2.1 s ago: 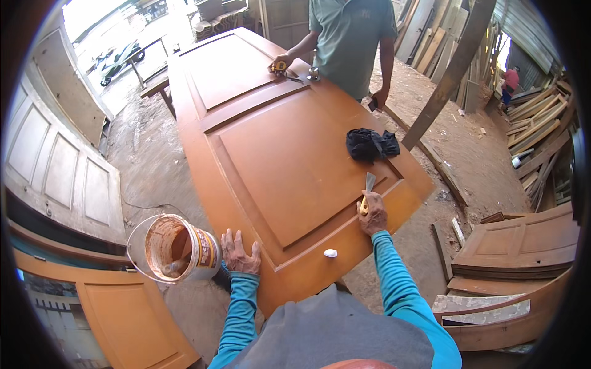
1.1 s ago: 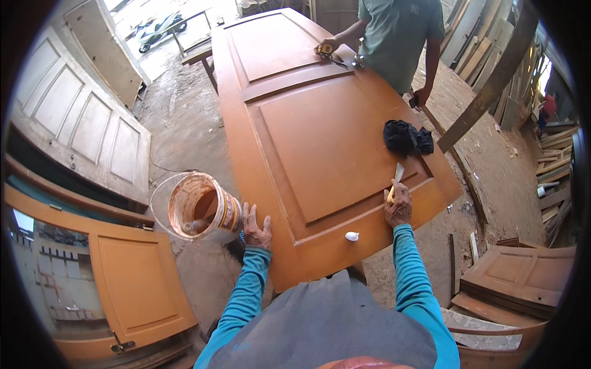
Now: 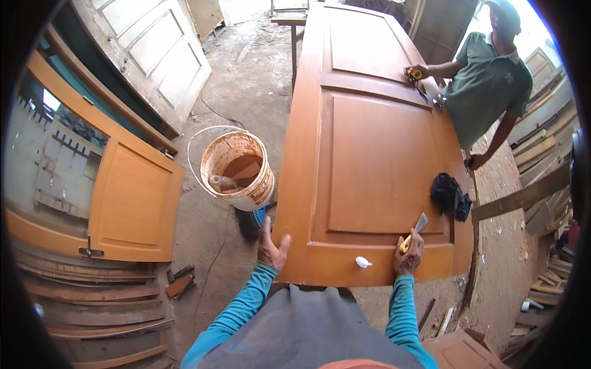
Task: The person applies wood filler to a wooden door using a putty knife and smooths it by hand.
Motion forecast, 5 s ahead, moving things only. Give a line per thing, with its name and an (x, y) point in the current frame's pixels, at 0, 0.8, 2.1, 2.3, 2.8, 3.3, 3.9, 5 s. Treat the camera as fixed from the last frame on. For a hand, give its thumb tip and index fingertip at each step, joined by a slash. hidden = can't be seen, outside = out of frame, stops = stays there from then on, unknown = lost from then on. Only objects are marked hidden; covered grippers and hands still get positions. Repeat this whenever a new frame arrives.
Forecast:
left hand: (286, 237)/(267, 217) (277, 227)/(269, 213) (276, 223)/(280, 219) (277, 224)/(280, 219) (182, 197)/(188, 191) (206, 160)/(196, 144) (203, 163)/(198, 151) (207, 167)/(206, 155)
right hand: (402, 239)/(413, 229) (393, 239)/(407, 227) (399, 237)/(413, 227) (401, 236)/(415, 226) (404, 241)/(416, 228) (403, 242)/(416, 227) (404, 242)/(416, 227) (327, 169)/(322, 150)

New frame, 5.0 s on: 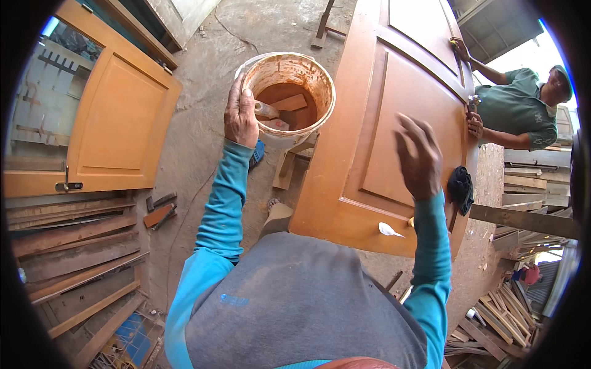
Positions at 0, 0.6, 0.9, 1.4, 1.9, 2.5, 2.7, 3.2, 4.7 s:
left hand: (244, 89)/(242, 74) (246, 90)/(245, 74) (245, 90)/(247, 73) (230, 86)/(230, 71) (227, 90)/(210, 80) (236, 102)/(233, 88) (237, 101)/(233, 88) (242, 103)/(236, 91) (238, 106)/(229, 94)
right hand: (398, 135)/(401, 115) (271, 107)/(274, 103) (271, 106)/(275, 102) (325, 78)/(325, 77) (363, 145)/(363, 144) (353, 144)/(355, 144) (353, 148)/(353, 145) (364, 166)/(357, 147) (351, 167)/(356, 146)

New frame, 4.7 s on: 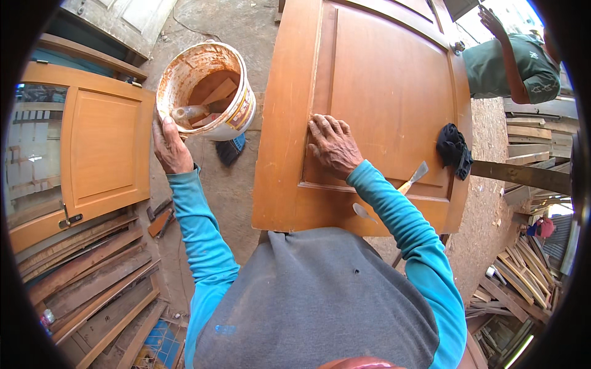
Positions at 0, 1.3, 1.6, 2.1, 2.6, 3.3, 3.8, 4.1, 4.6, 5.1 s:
right hand: (313, 146)/(313, 121) (306, 145)/(312, 118) (304, 151)/(312, 123) (300, 159)/(306, 129) (310, 157)/(312, 129) (316, 161)/(314, 135) (317, 165)/(312, 141) (315, 154)/(313, 130) (318, 166)/(311, 144) (322, 162)/(313, 143)

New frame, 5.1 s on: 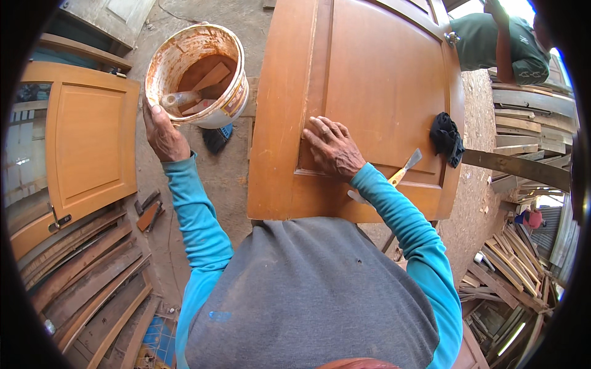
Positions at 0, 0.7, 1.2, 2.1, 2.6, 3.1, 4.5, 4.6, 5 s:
small white glue bottle: (356, 196) (356, 196) (356, 196) (356, 196) (356, 196) (356, 196) (345, 194) (342, 189) (270, 161)
left hand: (152, 108)/(154, 93) (151, 109)/(150, 96) (152, 109)/(150, 97) (152, 107)/(149, 95) (151, 107)/(151, 95) (150, 103)/(149, 89) (329, 191)/(342, 180) (326, 188)/(338, 176) (266, 163)/(263, 150)
right hand: (316, 149)/(308, 130) (307, 123)/(307, 99) (305, 136)/(308, 108) (295, 156)/(308, 120) (298, 162)/(310, 125) (301, 164)/(308, 132) (324, 142)/(324, 121) (322, 141)/(323, 121) (312, 143)/(307, 124)

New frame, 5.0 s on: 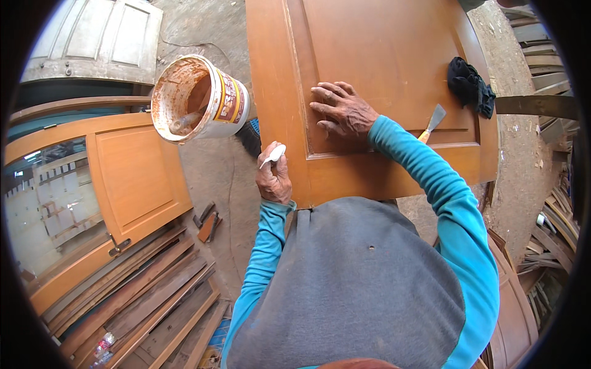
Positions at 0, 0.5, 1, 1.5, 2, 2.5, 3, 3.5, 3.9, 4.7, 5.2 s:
putty knife with yellow handle: (430, 126) (430, 126) (430, 126) (430, 126) (424, 133) (389, 105) (307, 93) (304, 84) (305, 83) (283, 76) (283, 68)
small white glue bottle: (275, 154) (276, 148) (277, 147) (276, 149) (274, 152) (272, 152) (262, 160) (259, 160) (261, 158) (269, 152) (272, 150)
left hand: (280, 157)/(275, 145) (275, 157)/(264, 146) (274, 158)/(263, 148) (274, 159)/(262, 148) (271, 159)/(261, 149) (279, 154)/(271, 145) (286, 150)/(275, 140) (287, 150)/(274, 139) (286, 150)/(274, 142) (282, 151)/(275, 145) (281, 152)/(274, 148)
right hand: (321, 127)/(312, 110) (306, 105)/(299, 80) (316, 114)/(308, 95) (314, 117)/(307, 96) (428, 144)/(419, 131) (382, 112)/(381, 98) (302, 109)/(305, 97) (297, 102)/(301, 89) (299, 98)/(300, 84) (287, 88)/(295, 79) (287, 78)/(293, 70)

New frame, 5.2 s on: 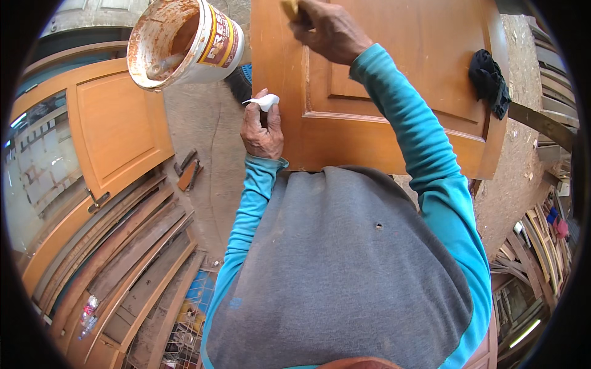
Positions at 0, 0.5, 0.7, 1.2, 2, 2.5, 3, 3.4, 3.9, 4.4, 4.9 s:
putty knife with yellow handle: (292, 11) (301, 4) (315, 3) (352, 43) (318, 54) (326, 57) (314, 62) (369, 54) (382, 65) (377, 57) (391, 45)
small white glue bottle: (266, 101) (265, 103) (263, 103) (256, 105) (270, 103) (271, 105) (272, 104) (264, 105) (257, 112) (256, 115) (263, 110)
left hand: (275, 104)/(267, 98) (274, 105)/(265, 98) (273, 105)/(264, 97) (265, 108)/(255, 96) (277, 108)/(269, 100) (280, 107)/(272, 101) (280, 107)/(273, 102) (274, 109)/(267, 98) (266, 115)/(256, 102) (265, 116)/(256, 103) (274, 113)/(258, 99)
right hand: (295, 22)/(303, 14) (303, 10)/(310, 4) (315, 8)/(324, 1) (337, 53)/(348, 43) (312, 64)/(320, 52) (319, 66)/(325, 55) (311, 71)/(316, 58) (356, 60)/(366, 53) (369, 70)/(370, 60) (364, 65)/(368, 52) (389, 47)/(388, 39)

